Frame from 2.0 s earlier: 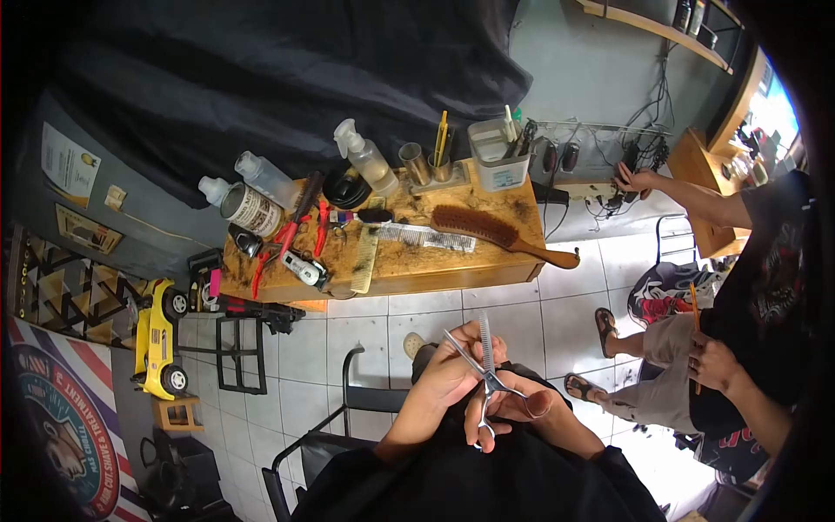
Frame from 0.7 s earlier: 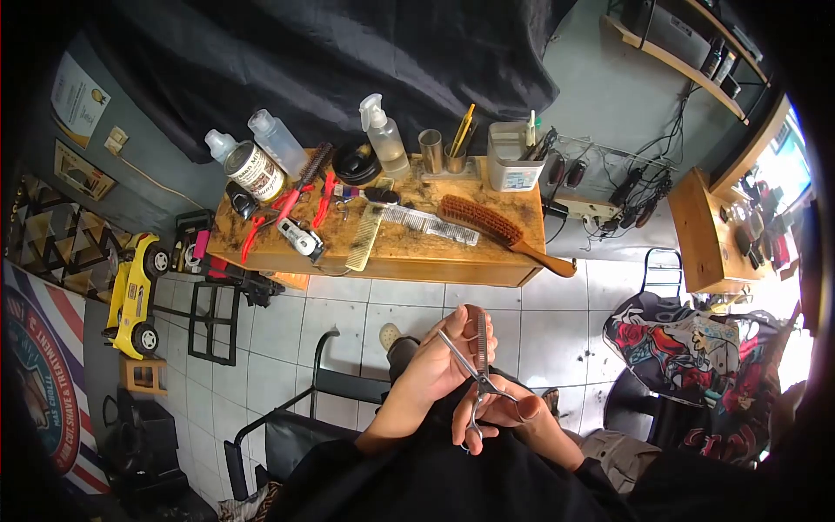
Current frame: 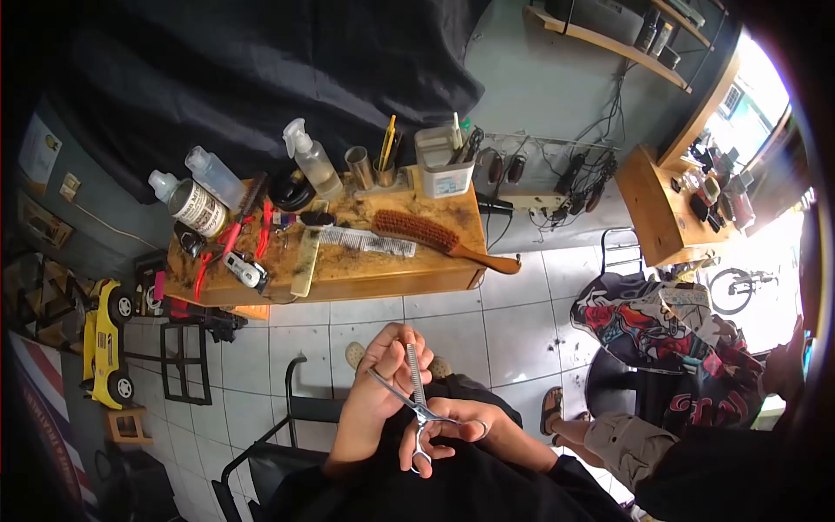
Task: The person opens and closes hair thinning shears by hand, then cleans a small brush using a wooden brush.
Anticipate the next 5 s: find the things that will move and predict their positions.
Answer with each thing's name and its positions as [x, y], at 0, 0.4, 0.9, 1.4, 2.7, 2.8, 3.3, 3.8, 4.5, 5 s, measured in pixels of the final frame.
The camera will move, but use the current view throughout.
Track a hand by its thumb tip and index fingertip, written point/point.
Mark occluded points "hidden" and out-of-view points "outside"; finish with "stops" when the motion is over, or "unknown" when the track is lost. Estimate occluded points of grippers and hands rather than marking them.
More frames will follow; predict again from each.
silver thinning shears: [420, 411] [420, 422] [430, 397] [409, 359] [422, 336] [424, 335] [427, 332] [446, 319] [423, 336] [420, 346]
left hand: [399, 345]/[413, 337] [352, 329]/[397, 340] [357, 326]/[402, 324] [302, 326]/[370, 294] [399, 357]/[395, 321] [400, 357]/[402, 328] [394, 354]/[389, 337] [327, 342]/[350, 311] [303, 344]/[347, 311] [318, 334]/[359, 306]
right hand: [484, 430]/[410, 460] [469, 471]/[426, 466] [411, 453]/[419, 434] [432, 362]/[420, 313] [416, 355]/[444, 299] [420, 354]/[445, 300] [425, 349]/[445, 302] [445, 335]/[468, 286] [441, 342]/[445, 323] [430, 353]/[435, 320]

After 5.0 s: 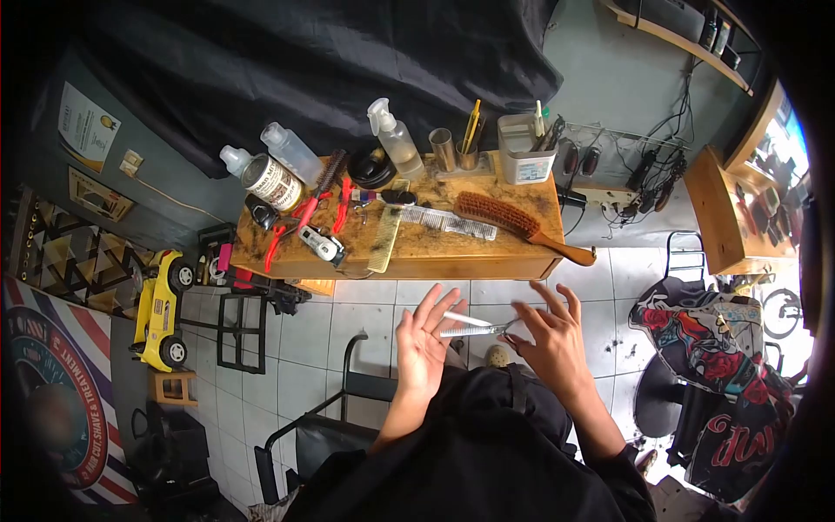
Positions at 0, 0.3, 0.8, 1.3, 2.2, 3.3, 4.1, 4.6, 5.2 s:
silver thinning shears: [497, 329] [492, 358] [471, 386] [491, 381] [489, 388] [476, 365] [384, 277] [385, 233] [432, 114]
left hand: [399, 309]/[440, 285] [406, 306]/[442, 289] [433, 297]/[501, 300] [473, 335]/[505, 321] [468, 337]/[491, 338] [403, 307]/[469, 301] [368, 262]/[375, 259] [367, 249]/[382, 222] [408, 140]/[419, 112]
right hand: [506, 336]/[515, 304] [480, 409]/[471, 363] [491, 438]/[468, 431] [560, 399]/[469, 427] [557, 395]/[482, 437] [482, 409]/[478, 414] [386, 314]/[379, 280] [383, 218]/[384, 208] [426, 101]/[427, 88]

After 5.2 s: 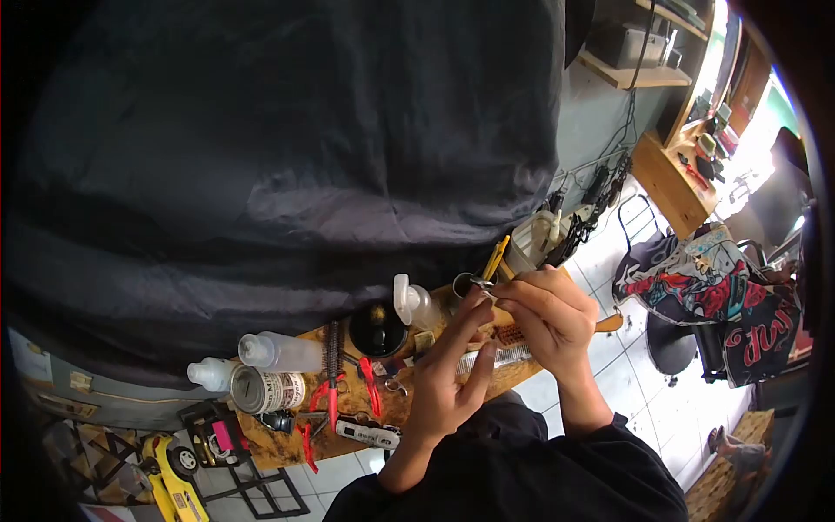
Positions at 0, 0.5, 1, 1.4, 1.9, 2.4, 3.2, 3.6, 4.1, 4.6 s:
silver thinning shears: [485, 290] [463, 288] [453, 276] stops
large wooden brush: [538, 330] [538, 330] [553, 330] [554, 334] [552, 336] [482, 345] [499, 345] [491, 352] [504, 349] [531, 344]
small blue-pink brush with black end: [410, 359] [410, 359] [410, 359] [410, 359] [410, 359] [417, 361] [445, 369] [446, 373] [455, 372] [471, 372]
left hand: [490, 346]/[488, 306] [478, 323]/[476, 303] [438, 357]/[434, 343] [468, 359]/[463, 344] [462, 357]/[457, 341] [426, 366]/[421, 347] [441, 376]/[450, 358] [449, 380]/[454, 363] [461, 377]/[470, 355] [475, 387]/[470, 362]
right hand: [507, 300]/[510, 287] [483, 293]/[477, 277] [548, 343]/[552, 306] [563, 342]/[563, 313] [563, 343]/[561, 315] [494, 363]/[496, 328] [490, 376]/[501, 353] [477, 385]/[495, 360] [487, 379]/[506, 360] [497, 378]/[513, 351]

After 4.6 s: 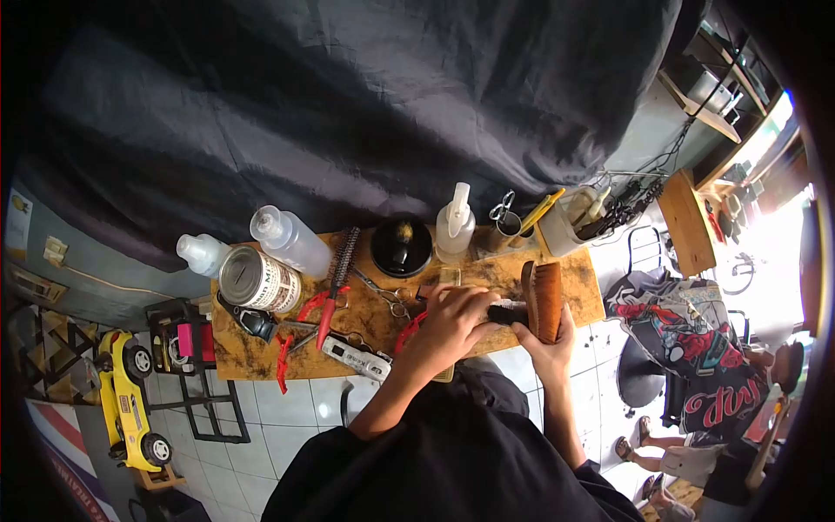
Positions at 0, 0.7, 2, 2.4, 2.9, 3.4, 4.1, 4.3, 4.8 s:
large wooden brush: [544, 308] [561, 340] [559, 342] [553, 306] [523, 327] [495, 359] [552, 287] [495, 320] [509, 324]
small blue-pink brush with black end: [493, 312] [482, 339] [528, 342] [508, 351] [478, 352] [488, 348] [467, 328] [483, 312] [505, 320]
left hand: [492, 329]/[497, 299] [415, 332]/[433, 313] [507, 362]/[513, 344] [484, 364]/[494, 349] [455, 356]/[469, 347] [454, 350]/[471, 348] [440, 332]/[457, 319] [450, 326]/[466, 314] [470, 328]/[484, 324]
right hand: [516, 326]/[536, 304] [516, 357]/[540, 334] [579, 366]/[570, 330] [571, 347]/[572, 307] [538, 365]/[545, 333] [508, 396]/[524, 361] [556, 327]/[571, 292] [523, 363]/[526, 321] [529, 368]/[536, 329]

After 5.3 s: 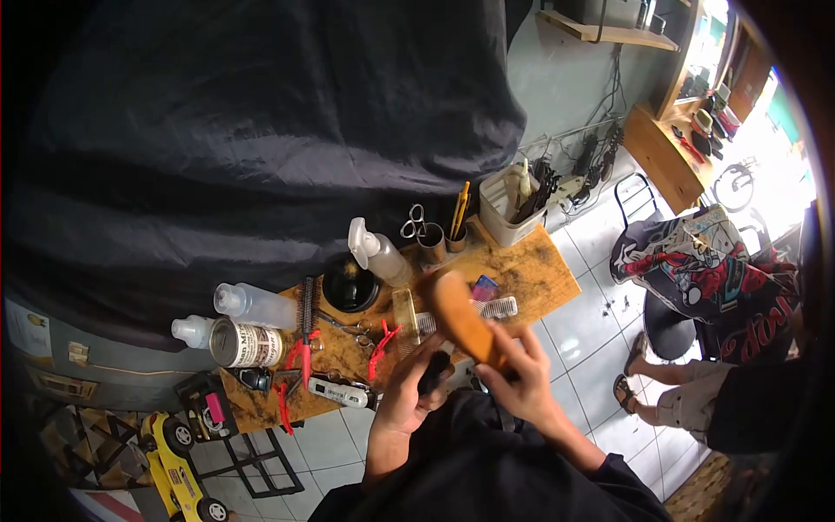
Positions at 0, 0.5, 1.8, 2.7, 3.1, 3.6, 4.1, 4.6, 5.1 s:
large wooden brush: [467, 322] [457, 341] [474, 318] [466, 307] [473, 281] [501, 273] [484, 282] [479, 282] [473, 290]
small blue-pink brush with black end: [457, 333] [463, 332] [425, 334] [432, 347] [456, 348] [462, 352] [448, 352] [446, 351] [432, 349]
left hand: [425, 352]/[444, 334] [428, 354]/[446, 370] [395, 347]/[418, 329] [405, 363]/[440, 356] [428, 361]/[458, 369] [432, 362]/[466, 367] [420, 368]/[454, 367] [417, 368]/[448, 359] [406, 363]/[440, 358]
right hand: [483, 368]/[489, 327] [496, 373]/[492, 332] [496, 353]/[494, 326] [482, 342]/[479, 315] [491, 325]/[491, 292] [506, 318]/[512, 289] [492, 328]/[499, 294] [487, 325]/[494, 289] [484, 334]/[487, 300]

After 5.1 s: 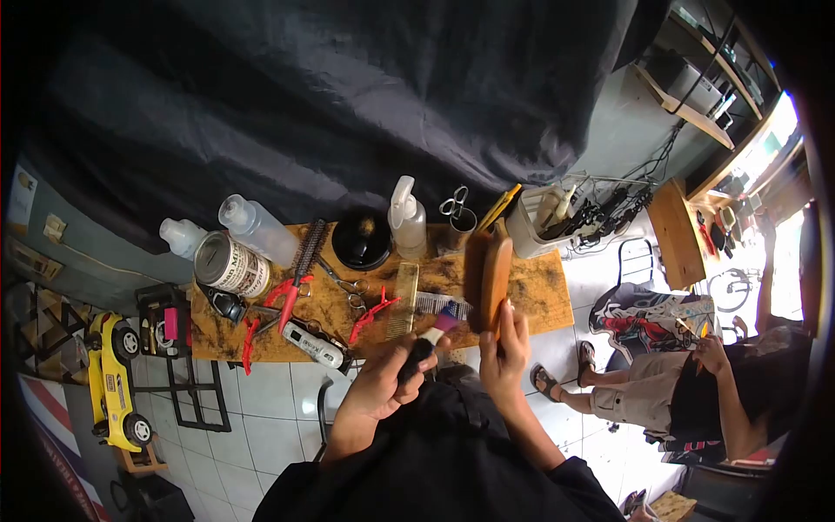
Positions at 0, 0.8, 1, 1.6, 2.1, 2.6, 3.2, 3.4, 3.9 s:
large wooden brush: [492, 286] [475, 294] [443, 315] [344, 349] [233, 430] [203, 449] [180, 454] [173, 434] [207, 402]
small blue-pink brush with black end: [436, 330] [426, 332] [402, 330] [303, 359] [225, 454] [199, 484] [177, 482] [183, 467] [218, 438]
left hand: [406, 336]/[439, 341] [398, 337]/[426, 336] [375, 334]/[408, 336] [278, 376]/[306, 374] [224, 473]/[235, 458] [201, 500]/[207, 485] [179, 496]/[183, 480] [183, 483]/[191, 468] [208, 450]/[226, 441]
right hand: [487, 331]/[503, 299] [469, 343]/[480, 314] [452, 351]/[454, 329] [370, 382]/[354, 358] [267, 443]/[237, 430] [229, 461]/[205, 452] [203, 460]/[178, 453] [198, 446]/[173, 436] [238, 430]/[211, 415]

